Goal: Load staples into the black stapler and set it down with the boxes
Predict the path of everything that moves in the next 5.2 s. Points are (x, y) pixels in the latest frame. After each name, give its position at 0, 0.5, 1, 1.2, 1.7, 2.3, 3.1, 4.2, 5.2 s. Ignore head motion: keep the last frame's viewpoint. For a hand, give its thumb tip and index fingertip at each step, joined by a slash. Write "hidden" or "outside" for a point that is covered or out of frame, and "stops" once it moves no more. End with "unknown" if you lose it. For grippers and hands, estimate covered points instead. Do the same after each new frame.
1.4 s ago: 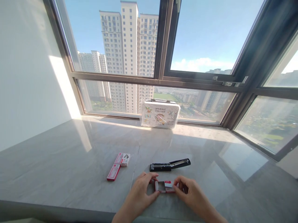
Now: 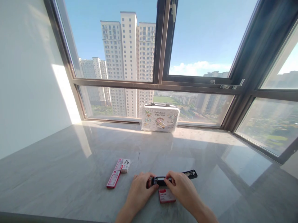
black stapler: (170, 179) (172, 178) (171, 181) (180, 182) (170, 187) (170, 187) (169, 187) (171, 186) (182, 182)
pink staple box with white label: (113, 179) (113, 179) (113, 179) (113, 179) (113, 179) (138, 194) (162, 193) hidden hidden
pink staple box with white label: (119, 165) (119, 165) (119, 165) (119, 165) (119, 165) (119, 165) (118, 170) (165, 190) (175, 186)
small white printed box: (125, 165) (125, 165) (125, 165) (125, 165) (125, 165) (125, 165) (125, 165) (125, 165) (171, 171)
left hand: (157, 185)/(157, 181) (158, 185)/(157, 180) (155, 191)/(164, 183) (159, 208)/(178, 201) (159, 203)/(161, 179) (137, 203)/(140, 190) (112, 182)/(113, 174) (164, 200)/(161, 174) (175, 168)/(170, 188)
right hand: (164, 180)/(165, 180) (182, 175)/(180, 174) (170, 181)/(173, 177) (175, 179)/(175, 179) (171, 183)/(165, 178) (172, 187)/(170, 181) (172, 186)/(169, 181) (174, 189)/(171, 180) (179, 200)/(176, 188)

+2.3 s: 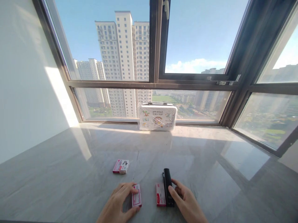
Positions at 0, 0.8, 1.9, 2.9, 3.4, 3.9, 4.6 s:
black stapler: (168, 186) (168, 186) (169, 186) (180, 180) (215, 178) stops
pink staple box with white label: (136, 195) (161, 193) hidden hidden hidden hidden hidden
pink staple box with white label: (118, 166) (116, 172) (162, 190) (173, 185) (211, 183) stops
small white printed box: (124, 166) (124, 166) (124, 166) (170, 170) (202, 169) stops
left hand: (136, 204)/(138, 191) (110, 184)/(111, 176) (162, 200)/(159, 174) (174, 167)/(169, 187) (199, 163)/(200, 176) (145, 172)/(148, 170) (153, 183)/(152, 169)
right hand: (171, 186)/(169, 180) (170, 186)/(168, 180) (172, 188)/(170, 179) (178, 199)/(175, 187) unknown

